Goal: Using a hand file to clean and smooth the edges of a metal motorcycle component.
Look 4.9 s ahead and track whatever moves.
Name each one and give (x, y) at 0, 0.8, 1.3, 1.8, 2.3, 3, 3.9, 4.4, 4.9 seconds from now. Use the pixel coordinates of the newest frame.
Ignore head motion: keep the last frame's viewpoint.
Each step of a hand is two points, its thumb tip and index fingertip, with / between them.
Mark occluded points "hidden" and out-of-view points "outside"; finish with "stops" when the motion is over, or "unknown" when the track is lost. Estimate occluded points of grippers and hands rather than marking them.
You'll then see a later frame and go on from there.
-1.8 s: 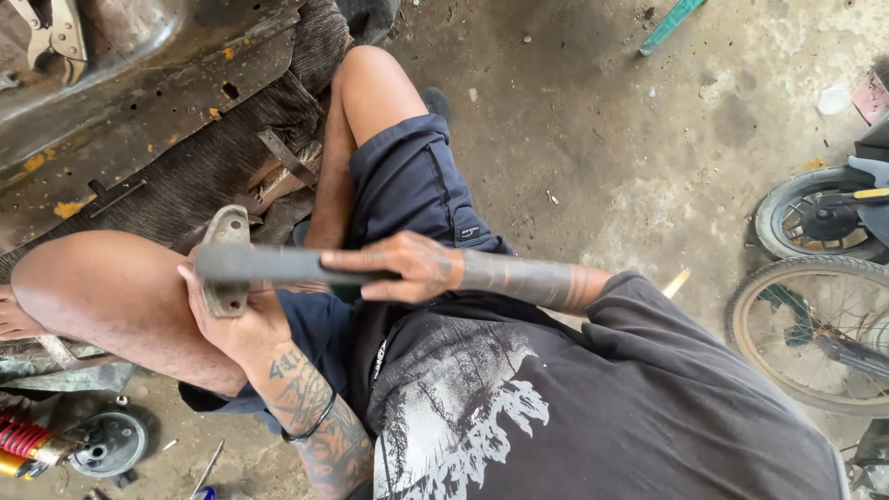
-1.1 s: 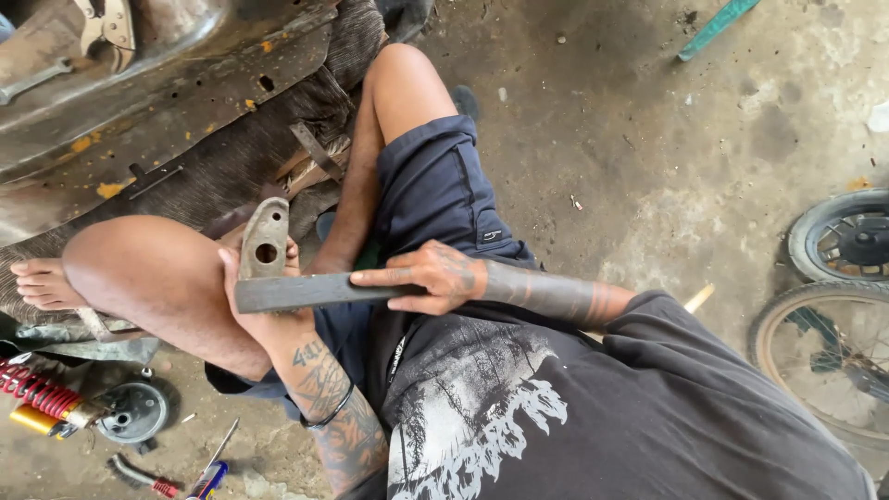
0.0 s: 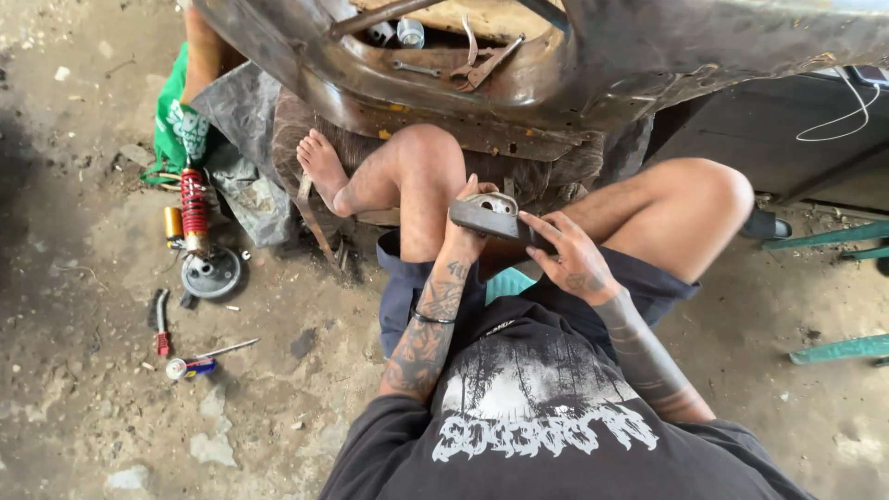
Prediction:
oval metal bracket with holes: (489, 206) (457, 186) (445, 180) (491, 176) (462, 101) (474, 11) (457, 67) (472, 52) (485, 59)
dark-handled wire brush: (503, 226) (506, 234) (571, 205) (570, 179) (747, 31) outside (496, 47) (507, 58) (538, 26)
left hand: (463, 174)/(484, 186) (440, 166)/(457, 169) (431, 174)/(442, 160) (478, 176)/(484, 156) (446, 103)/(459, 95) outside (459, 47)/(471, 57) (482, 29)/(492, 46) (478, 38)/(497, 58)
right hand: (528, 251)/(521, 212) (526, 263)/(524, 225) (585, 246)/(577, 211) (604, 216)/(572, 195) (735, 78)/(672, 59) (585, 7)/outside (511, 60)/(498, 24) (529, 67)/(515, 36) (548, 59)/(539, 26)

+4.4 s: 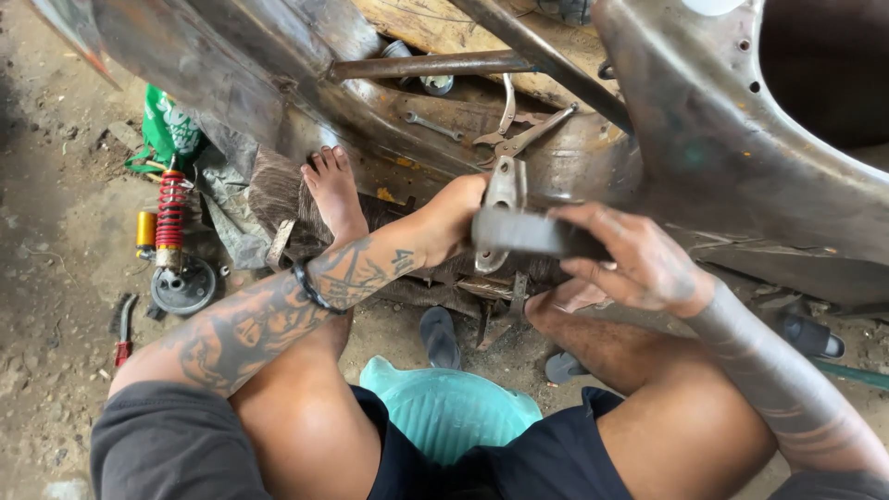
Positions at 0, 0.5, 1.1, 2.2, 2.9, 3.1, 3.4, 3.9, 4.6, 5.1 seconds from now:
oval metal bracket with holes: (497, 208) (517, 205) (515, 318) (482, 305) (468, 315) (475, 325) (485, 321) (477, 365) (484, 366) (491, 330)
dark-handled wire brush: (542, 235) (597, 191) (542, 271) (516, 285) (506, 277) (497, 302) (488, 319) (501, 308) (505, 335) (530, 237)
left hand: (517, 184)/(527, 206) (514, 176)/(533, 209) (329, 202)/(340, 150) (287, 178)/(273, 184) (329, 216)/(289, 178) (317, 210)/(288, 180) (313, 209)/(292, 181) (319, 205)/(300, 179) (337, 222)/(303, 180) (302, 191)/(308, 173)
right hand: (568, 257)/(559, 209) (599, 238)/(598, 191) (566, 279)/(541, 241) (536, 294)/(514, 262) (528, 281)/(509, 252) (522, 298)/(499, 276) (519, 307)/(495, 289) (526, 300)/(504, 278) (536, 317)/(509, 298) (550, 261)/(530, 229)

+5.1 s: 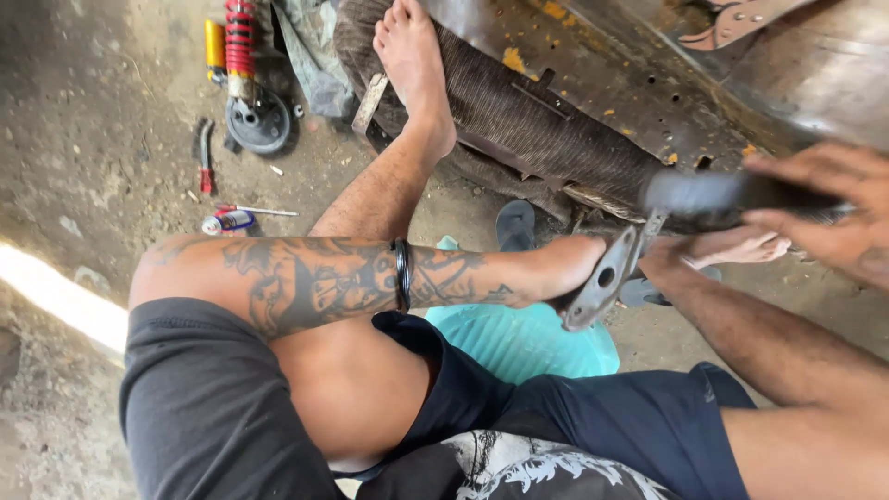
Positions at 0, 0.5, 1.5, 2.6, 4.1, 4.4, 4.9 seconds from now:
oval metal bracket with holes: (604, 278) (687, 177) outside outside outside outside outside
dark-handled wire brush: (736, 194) outside outside outside outside outside outside
left hand: (402, 37)/(413, 8) (724, 120)/(723, 170) outside outside outside outside outside
right hand: (753, 238)/(741, 183) outside outside outside outside outside outside

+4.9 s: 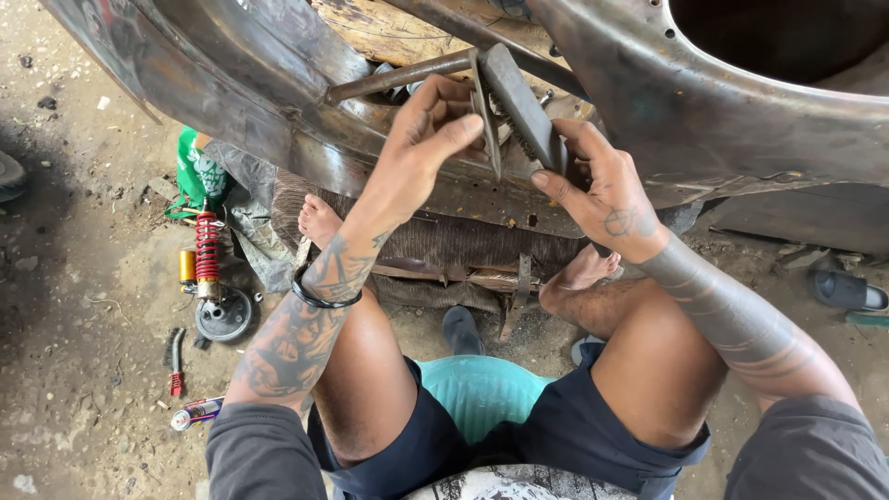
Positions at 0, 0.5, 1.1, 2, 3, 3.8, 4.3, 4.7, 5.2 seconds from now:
oval metal bracket with holes: (485, 117) (488, 130) (497, 131) (467, 119) (457, 126) (458, 121) (472, 137) (504, 173) (505, 204)
dark-handled wire brush: (531, 118) (537, 122) (539, 117) (563, 95) (539, 133) (546, 128) (579, 104) (567, 146) (544, 164)
left hand: (479, 123)/(482, 109) (476, 120)/(483, 123) (488, 132)/(495, 125) (445, 98)/(465, 117) (448, 93)/(454, 128) (446, 91)/(454, 124) (454, 127)/(468, 125) (485, 175)/(506, 151) (487, 192)/(506, 190)
right hand: (534, 175)/(545, 133) (536, 177)/(555, 138) (540, 172)/(559, 140) (563, 149)/(573, 96) (549, 172)/(546, 115) (558, 168)/(555, 113) (580, 148)/(588, 89) (568, 186)/(569, 128) (549, 183)/(545, 136)

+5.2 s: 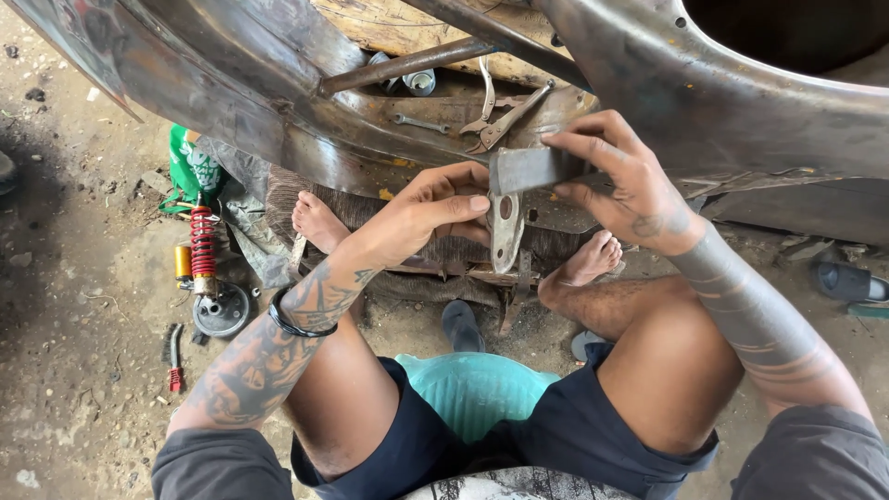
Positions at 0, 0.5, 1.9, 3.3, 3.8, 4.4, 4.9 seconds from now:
oval metal bracket with holes: (506, 211) (498, 208) (449, 134) (469, 155) (442, 138) (457, 148) (477, 167)
left hand: (487, 199)/(506, 196) (479, 193)/(500, 186) (446, 163)/(433, 106) (461, 182)/(462, 142) (446, 170)/(430, 115) (457, 180)/(442, 125) (474, 195)/(471, 148)

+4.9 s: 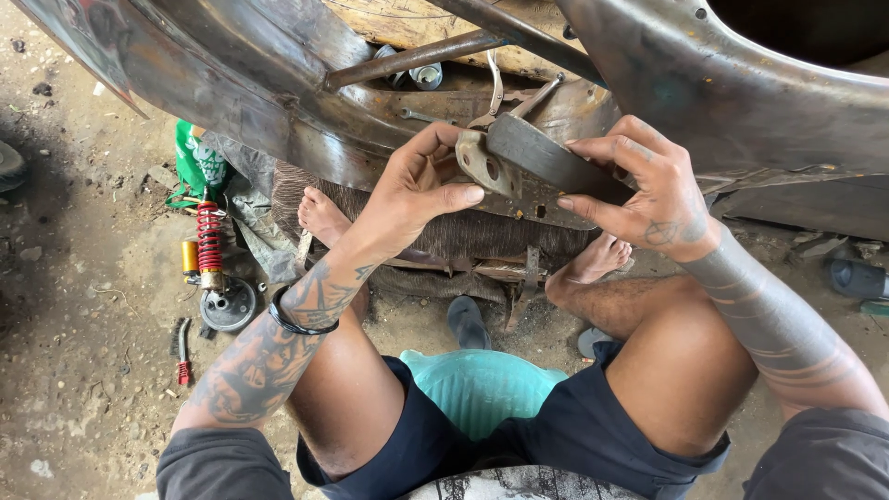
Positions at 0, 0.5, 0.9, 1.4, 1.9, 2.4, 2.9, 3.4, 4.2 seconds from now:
oval metal bracket with holes: (488, 165) (505, 194) (488, 169) (488, 168) (470, 152) (494, 177) (458, 142) (454, 145) (476, 160)
left hand: (485, 194)/(481, 145) (501, 208)/(510, 177) (481, 183)/(487, 151) (480, 186)/(484, 152) (464, 176)/(464, 137) (489, 199)/(492, 160) (451, 171)/(446, 127) (450, 179)/(444, 123) (470, 192)/(467, 138)

